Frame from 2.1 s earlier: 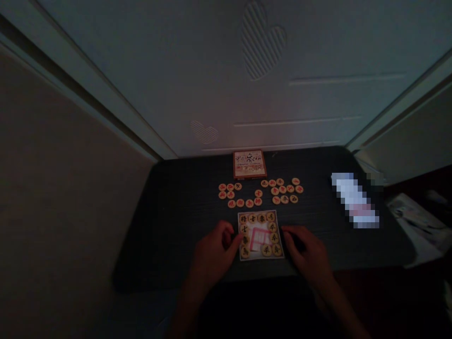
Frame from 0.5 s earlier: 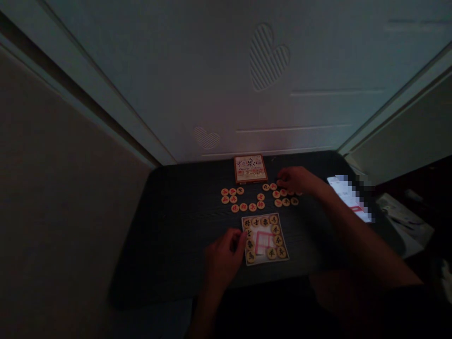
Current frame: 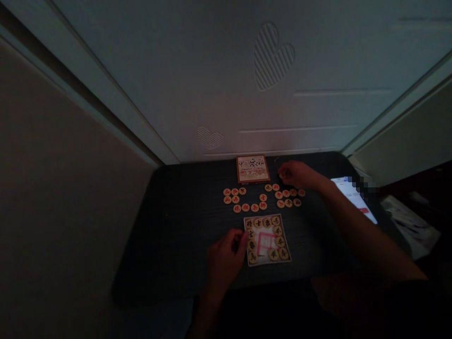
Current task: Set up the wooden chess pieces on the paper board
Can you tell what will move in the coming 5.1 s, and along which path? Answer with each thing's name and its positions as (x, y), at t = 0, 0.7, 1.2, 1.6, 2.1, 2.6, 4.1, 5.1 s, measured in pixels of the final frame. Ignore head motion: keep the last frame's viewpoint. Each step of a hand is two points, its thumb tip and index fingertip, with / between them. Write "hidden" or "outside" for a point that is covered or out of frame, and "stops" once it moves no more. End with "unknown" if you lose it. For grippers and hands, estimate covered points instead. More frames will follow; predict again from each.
round wooden chess piece with black character: (282, 175) (266, 240) (260, 250) (262, 256) stops
left hand: (245, 235)/(244, 239) (249, 238)/(244, 244) (247, 238)/(243, 245) (247, 238)/(243, 246) (262, 264)/(262, 252) (265, 268)/(268, 257) (246, 241)/(242, 249) (245, 237)/(239, 250)
right hand: (285, 179)/(279, 175) (268, 243)/(261, 245) (260, 252)/(258, 255) (265, 254)/(259, 256) (295, 247)/(289, 239) (285, 262)/(275, 255) (292, 242)/(286, 234) (294, 217)/(288, 207)

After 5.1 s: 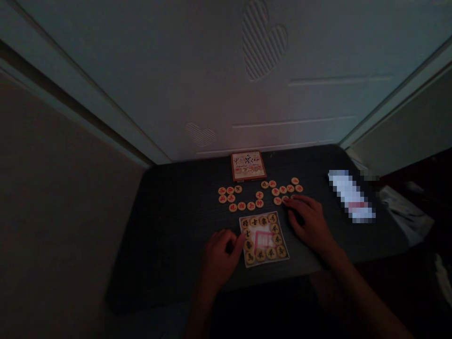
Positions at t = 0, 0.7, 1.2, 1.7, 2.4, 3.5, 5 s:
round wooden chess piece with black character: (285, 200) (286, 208) (287, 210) (285, 224) (263, 235) (264, 242) (256, 228)
left hand: (241, 237)/(235, 250) (241, 236)/(235, 250) (241, 236)/(235, 249) (242, 237)/(240, 250) (267, 235)/(271, 241) (259, 235)/(266, 255) (247, 238)/(251, 235)
right hand: (291, 214)/(284, 204) (292, 219)/(286, 211) (289, 222)/(284, 213) (287, 231)/(285, 220) (275, 251)/(270, 238) (266, 250)/(259, 234) (260, 235)/(259, 235)

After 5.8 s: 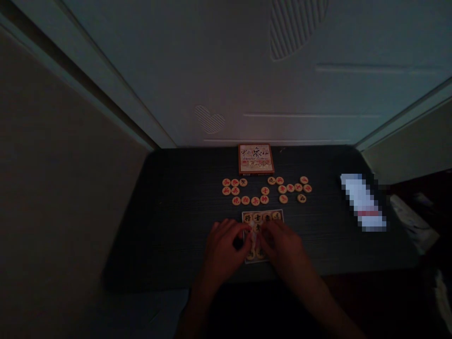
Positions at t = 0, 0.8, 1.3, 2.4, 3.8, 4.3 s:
round wooden chess piece with black character: (243, 182) (243, 182) (243, 182) (257, 192) (255, 224) (267, 230)
left hand: (248, 235)/(251, 233) (251, 238)/(247, 234) (248, 234)/(246, 232) (256, 198)/(257, 191) (254, 225)/(257, 219) (266, 236)/(273, 229)
right hand: (261, 235)/(260, 235) (283, 227)/(284, 223) (286, 227)/(284, 225) (290, 226)/(285, 224) (295, 226)/(293, 226) (294, 225)/(292, 225)

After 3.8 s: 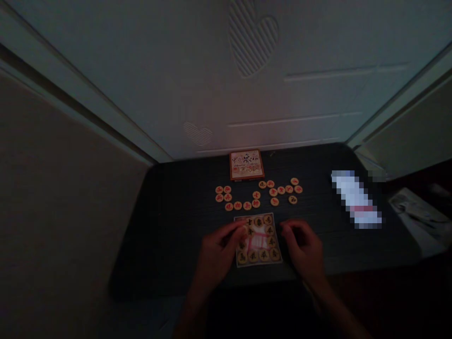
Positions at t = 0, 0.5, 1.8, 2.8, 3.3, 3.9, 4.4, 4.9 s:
round wooden chess piece with black character: (244, 229) (256, 234) (261, 241) stops
round wooden chess piece with black character: (293, 200) (293, 200) (293, 200) (293, 200) (293, 200) (278, 237) (255, 245) (251, 241)
left hand: (242, 230)/(247, 223) (254, 240)/(261, 232) (259, 245)/(265, 241) (228, 224)/(229, 222) (230, 224)/(231, 223) (232, 229)/(235, 228) (260, 251)/(265, 247) (251, 249)/(258, 239)
right hand: (285, 228)/(284, 228) (283, 228)/(282, 228) (284, 228)/(283, 228) (286, 226)/(284, 225) (291, 205)/(292, 199) (279, 247)/(277, 232) (268, 261)/(256, 251) (269, 258)/(258, 247)

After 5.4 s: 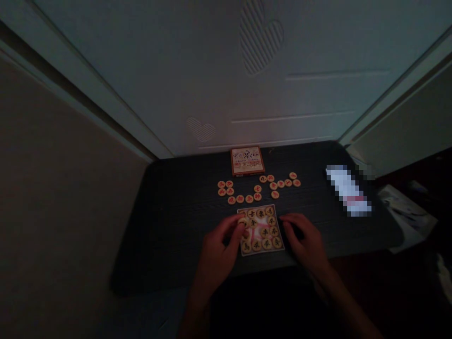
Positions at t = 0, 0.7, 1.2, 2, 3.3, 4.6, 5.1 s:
round wooden chess piece with black character: (243, 221) (251, 220) (260, 220) stops
left hand: (242, 227)/(244, 218) (249, 225)/(251, 221) (261, 225)/(262, 222) (260, 224)/(266, 218) (253, 226)/(256, 218) (244, 228)/(248, 215) (239, 226)/(244, 220)
right hand: (286, 225)/(280, 220) (286, 223)/(279, 219) (286, 224)/(279, 219) (287, 223)/(279, 219) (286, 224)/(279, 219) (263, 232)/(265, 211) (274, 216)/(274, 202)

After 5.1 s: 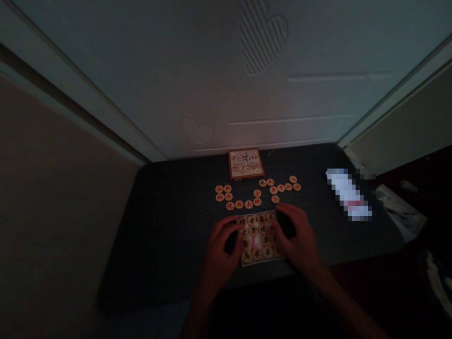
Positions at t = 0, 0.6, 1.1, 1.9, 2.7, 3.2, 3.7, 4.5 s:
round wooden chess piece with black character: (262, 183) (261, 183) (262, 183) (291, 224) (283, 237) (262, 236) (252, 242) (256, 242)
right hand: (276, 223)/(275, 208) (263, 188)/(262, 187) (264, 188)/(262, 185) (292, 232)/(290, 220) (281, 242)/(278, 237) (264, 240)/(257, 236) (253, 244)/(252, 243) (261, 246)/(255, 244)

